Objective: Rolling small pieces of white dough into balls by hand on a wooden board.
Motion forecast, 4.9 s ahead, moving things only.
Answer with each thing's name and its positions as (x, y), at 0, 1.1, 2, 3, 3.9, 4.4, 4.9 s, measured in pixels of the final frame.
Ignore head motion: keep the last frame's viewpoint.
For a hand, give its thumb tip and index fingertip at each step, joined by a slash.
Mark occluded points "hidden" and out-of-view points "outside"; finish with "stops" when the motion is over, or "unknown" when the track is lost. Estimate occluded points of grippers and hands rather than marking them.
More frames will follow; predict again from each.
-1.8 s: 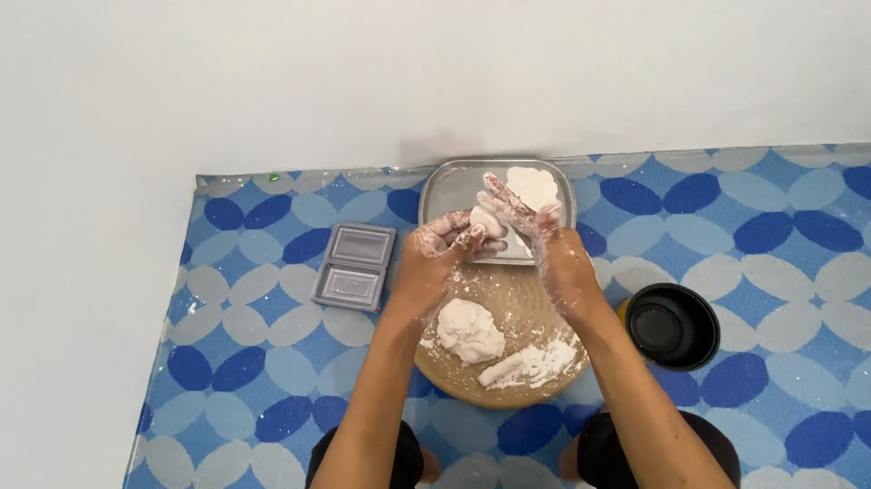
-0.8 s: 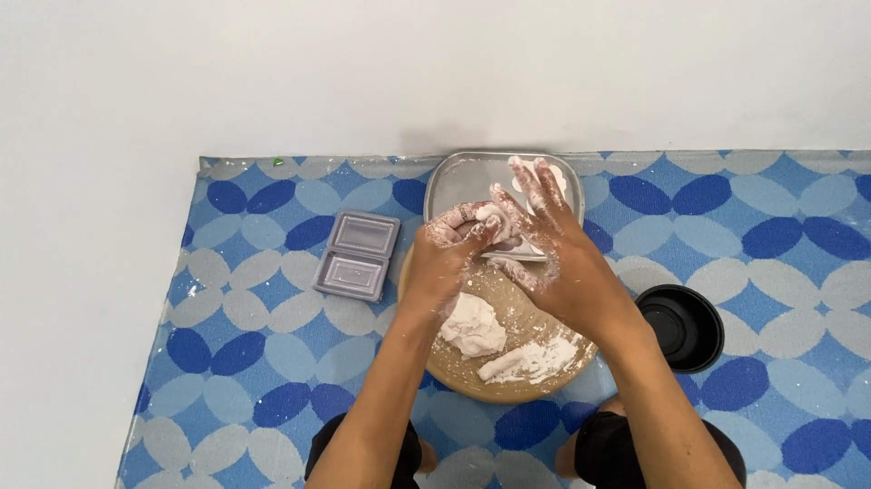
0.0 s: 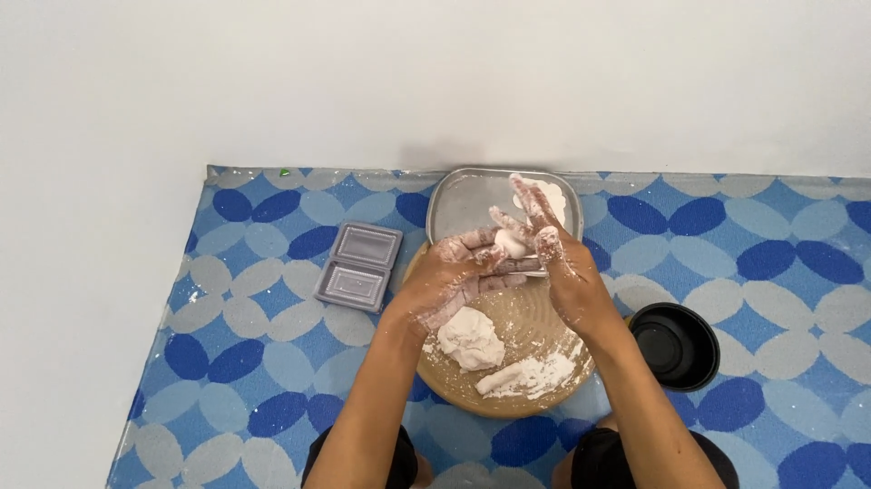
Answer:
small white dough piece: (510, 243) (493, 233) (507, 250) (502, 236) (502, 250) (507, 254) (522, 237)
left hand: (506, 271)/(513, 238) (485, 244)/(499, 235) (479, 267)/(495, 241) (479, 258)/(493, 227) (475, 257)/(489, 237) (483, 252)/(484, 239) (478, 221)/(505, 219)
right hand: (540, 222)/(494, 227) (545, 230)/(497, 217) (513, 239)/(495, 238) (504, 236)/(499, 214) (487, 254)/(487, 221) (500, 265)/(506, 238) (508, 237)/(514, 218)

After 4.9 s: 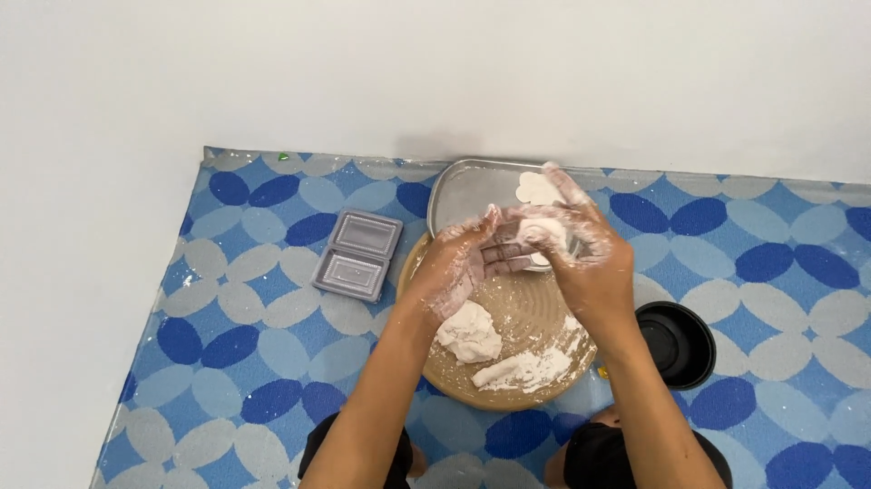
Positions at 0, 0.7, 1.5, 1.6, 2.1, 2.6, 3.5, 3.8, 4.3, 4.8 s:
small white dough piece: (536, 231) (459, 231) (473, 246) (476, 249) (505, 250) (512, 275) hidden hidden (494, 229) (518, 249)
left hand: (488, 214)/(515, 213) (451, 199)/(480, 200) (417, 198)/(500, 189) (417, 198)/(492, 183) (452, 199)/(523, 193) (454, 208)/(537, 206) (436, 214)/(501, 200) (446, 231)/(506, 209) (395, 197)/(444, 190) (419, 192)/(434, 231)
right hand: (522, 230)/(528, 211) (495, 249)/(531, 183) (468, 270)/(476, 233) (487, 262)/(476, 230) (547, 223)/(528, 175) (573, 209)/(551, 143) (478, 275)/(498, 193) (448, 296)/(460, 210) (497, 222)/(491, 209) (565, 201)/(514, 206)

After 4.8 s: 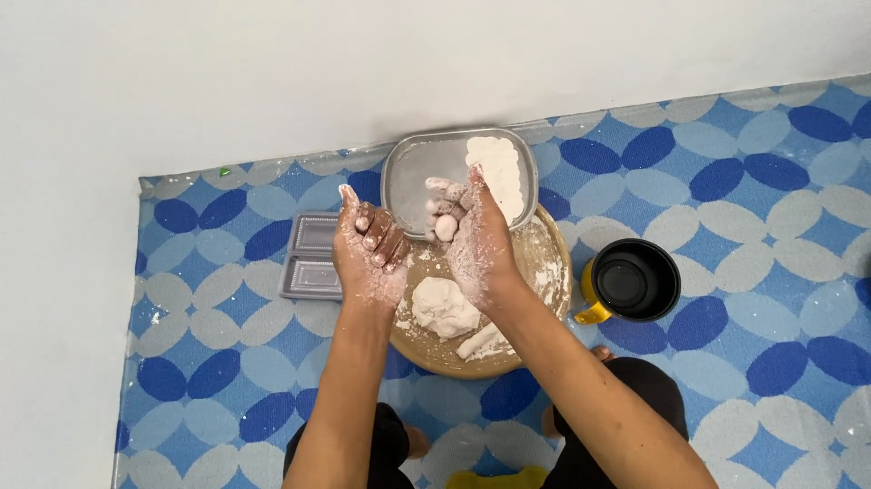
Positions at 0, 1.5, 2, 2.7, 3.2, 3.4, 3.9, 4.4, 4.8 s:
small white dough piece: (446, 227) (469, 204) (465, 208) (464, 205) (466, 205) (468, 202) (467, 197) (482, 193) (473, 198)
left hand: (334, 191)/(355, 227) (410, 207)/(406, 186) (433, 217)/(423, 204) (442, 220)/(428, 205) (429, 208)/(431, 199) (429, 208)/(428, 198) (448, 222)/(442, 210) (451, 228)/(447, 208) (449, 224)/(450, 212)
right hand: (478, 170)/(435, 184) (469, 181)/(473, 165) (440, 178)/(460, 168) (452, 185)/(451, 171) (457, 181)/(455, 170) (466, 182)/(457, 170) (475, 178)/(457, 171) (497, 175)/(479, 164) (483, 178)/(467, 170)

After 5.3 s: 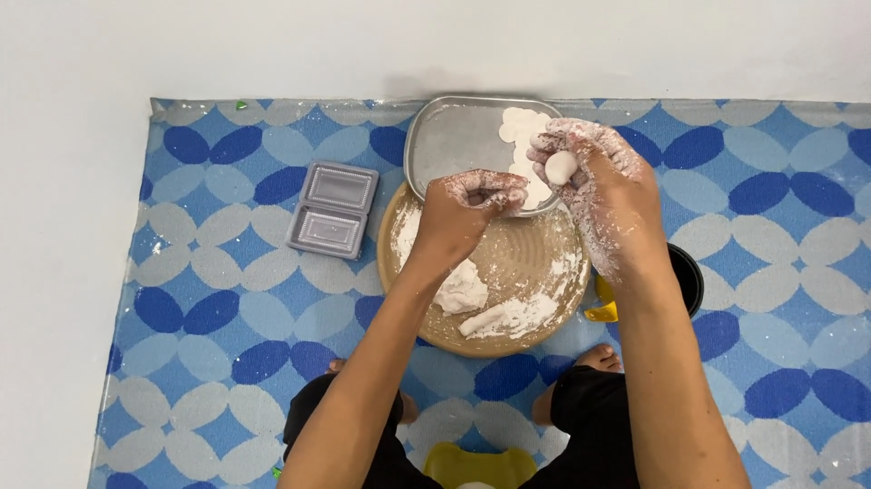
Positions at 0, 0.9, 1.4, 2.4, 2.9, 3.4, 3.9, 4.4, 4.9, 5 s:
left hand: (515, 206)/(514, 186) (525, 201)/(518, 206) (527, 218)/(520, 200) (431, 138)/(505, 139) (407, 170)/(451, 145) (439, 157)/(457, 157) (434, 178)/(471, 160) (431, 169)/(505, 128) (431, 155)/(488, 112) (450, 178)/(491, 121)
right hand: (580, 148)/(557, 138) (556, 173)/(552, 145) (553, 177)/(546, 149) (481, 214)/(460, 170) (431, 246)/(430, 164) (444, 238)/(465, 132) (439, 227)/(454, 134) (481, 203)/(477, 107) (448, 207)/(481, 122) (439, 235)/(467, 144)

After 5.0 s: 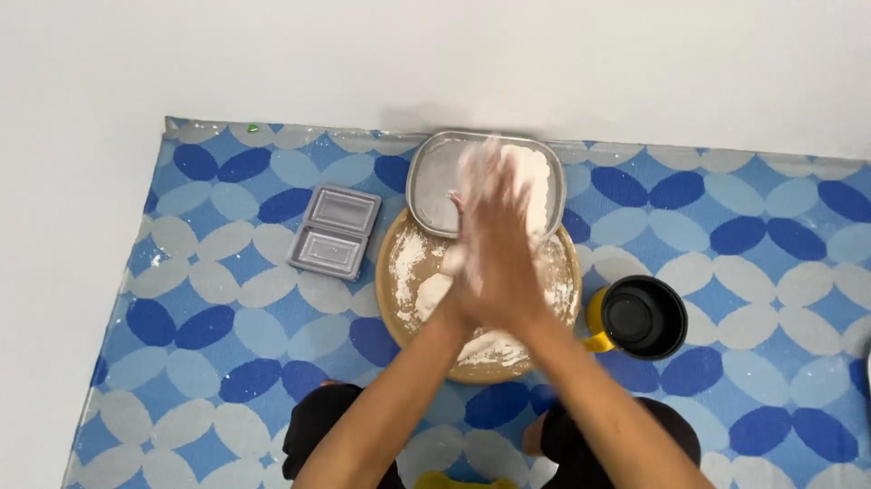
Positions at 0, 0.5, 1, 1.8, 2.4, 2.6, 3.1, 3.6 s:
small white dough piece: hidden hidden hidden hidden (530, 277) (493, 261) (514, 214) (519, 212)
left hand: (458, 200)/(495, 152) (435, 210)/(503, 182) (419, 190)/(488, 169) (446, 215)/(499, 203) (461, 202)/(556, 206) (453, 197)/(513, 209) (486, 203)/(503, 187) (512, 229)/(498, 196)
right hand: (445, 253)/(473, 172) (474, 206)/(507, 139) (468, 244)/(471, 171) (465, 228)/(503, 126) (633, 183)/(582, 119) (551, 201)/(536, 171) (517, 227)/(525, 200) (525, 234)/(529, 207)

